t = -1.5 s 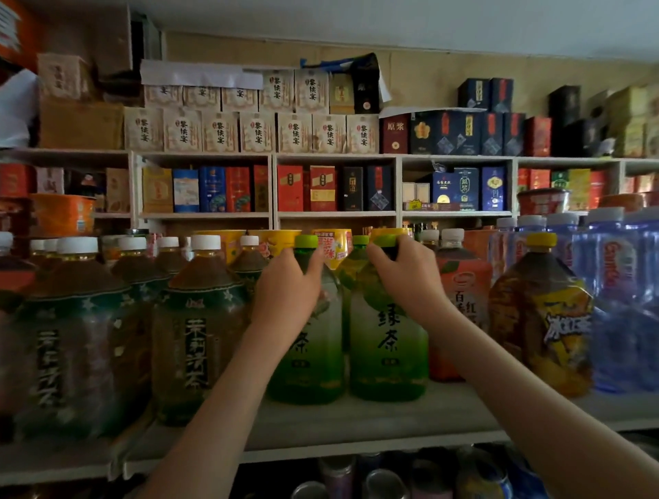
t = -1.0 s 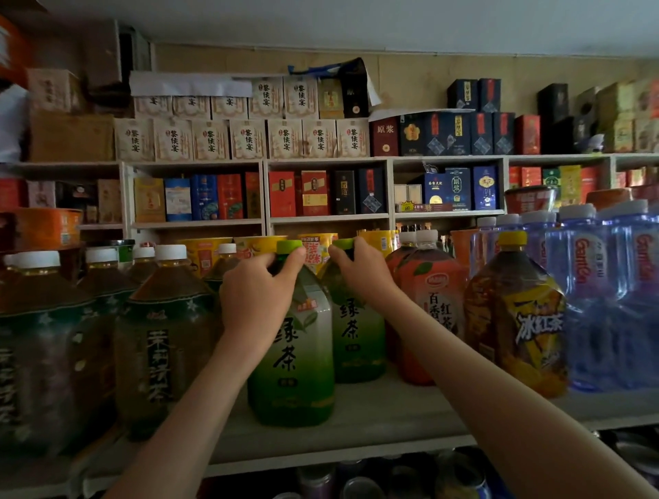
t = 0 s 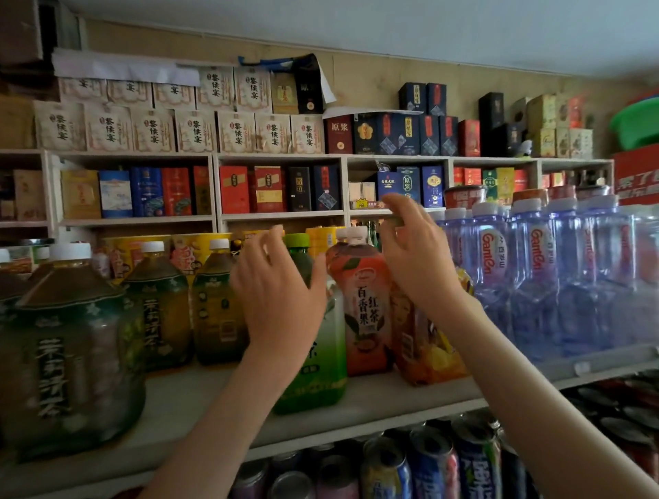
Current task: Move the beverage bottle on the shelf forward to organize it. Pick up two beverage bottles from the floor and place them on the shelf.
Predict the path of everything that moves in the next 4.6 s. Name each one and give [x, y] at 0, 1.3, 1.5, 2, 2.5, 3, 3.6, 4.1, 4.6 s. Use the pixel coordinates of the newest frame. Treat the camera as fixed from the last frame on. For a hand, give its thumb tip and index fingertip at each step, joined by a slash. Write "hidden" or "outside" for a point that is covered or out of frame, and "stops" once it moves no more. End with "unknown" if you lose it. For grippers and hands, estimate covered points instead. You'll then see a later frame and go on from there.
jasmine tea bottle with dark green label: [72, 355] [72, 355] [72, 355] [86, 345] [102, 342] [137, 326] [137, 314] stops
left hand: [323, 253]/[283, 233] [271, 316]/[263, 287] [172, 334]/[170, 301] [147, 357]/[53, 272] [90, 376]/[51, 313] [134, 335]/[105, 309] [46, 390]/[57, 351] unknown
right hand: [384, 219]/[383, 192] [279, 302]/[275, 257] [216, 303]/[199, 261] [73, 282]/[123, 260] [50, 318]/[106, 274] [94, 304]/[131, 256] [40, 350]/[69, 289] outside unknown

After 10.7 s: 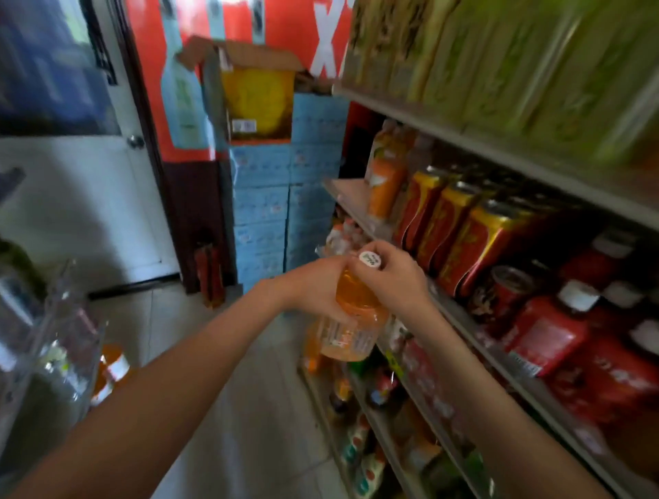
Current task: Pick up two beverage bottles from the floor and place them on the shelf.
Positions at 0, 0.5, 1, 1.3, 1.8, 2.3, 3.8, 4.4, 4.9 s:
orange honey tea bottle: [353, 312] outside hidden hidden hidden hidden hidden outside outside
right hand: [350, 258]/[357, 263] outside unknown

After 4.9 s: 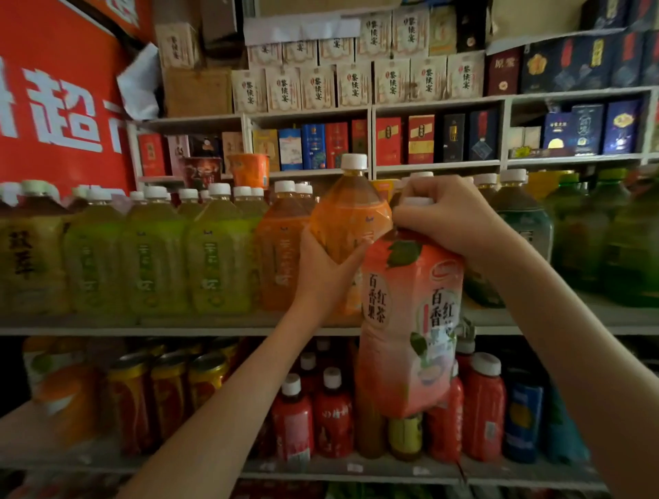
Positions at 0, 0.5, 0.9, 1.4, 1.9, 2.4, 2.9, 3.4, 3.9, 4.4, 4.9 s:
green tea bottle with green cap: [638, 245] [638, 245] [638, 245] [638, 245] [638, 245] [638, 245] [638, 245] [656, 246] [646, 246] [649, 244] outside
orange honey tea bottle: [350, 239] [367, 235] [365, 240] [359, 241] [348, 251] [342, 248] stops
red passion fruit tea bottle: [410, 314] [401, 346] [387, 343] [379, 336] [393, 333] [588, 347] outside outside outside outside outside
left hand: [375, 244]/[326, 216] [373, 249]/[335, 203] [371, 267]/[346, 202] [366, 254]/[347, 186] [358, 250]/[321, 182] outside/[604, 247] outside/[642, 216] outside/[613, 211] outside/[644, 214] outside/[635, 215] outside/[645, 217]
right hand: [385, 215]/[394, 220] [374, 249]/[376, 203] [374, 243]/[384, 193] [363, 240]/[375, 191] [382, 237]/[393, 239] [565, 217]/[583, 226] outside outside outside outside outside

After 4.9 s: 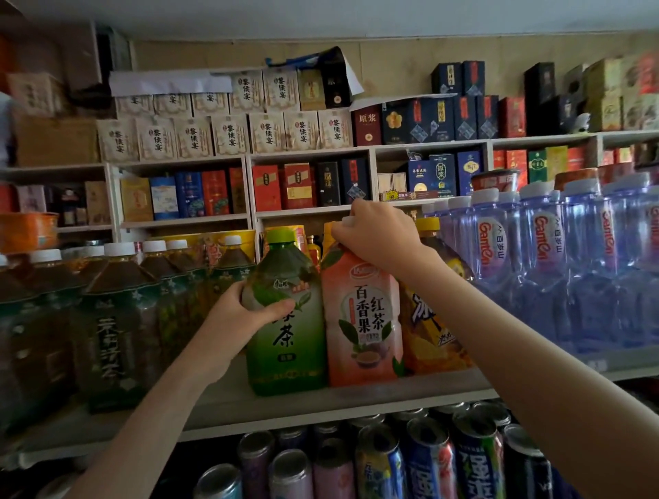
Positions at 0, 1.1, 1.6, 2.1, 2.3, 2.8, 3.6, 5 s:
left hand: [300, 303]/[281, 284] [225, 313]/[216, 269] outside outside outside outside outside outside
right hand: [336, 216]/[354, 224] [224, 299]/[221, 262] outside outside outside outside outside outside

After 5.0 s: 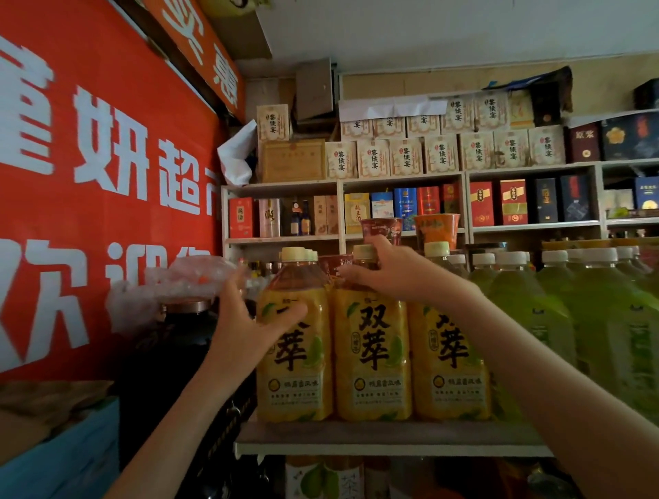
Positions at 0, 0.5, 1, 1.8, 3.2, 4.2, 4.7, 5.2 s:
left hand: [314, 304]/[261, 264] [323, 325]/[277, 283] [468, 332]/[429, 269] [593, 341]/[538, 232] outside/[618, 250] outside outside outside
right hand: [338, 272]/[361, 241] [341, 260]/[369, 245] [493, 250]/[493, 229] [568, 251]/[565, 200] outside outside outside outside

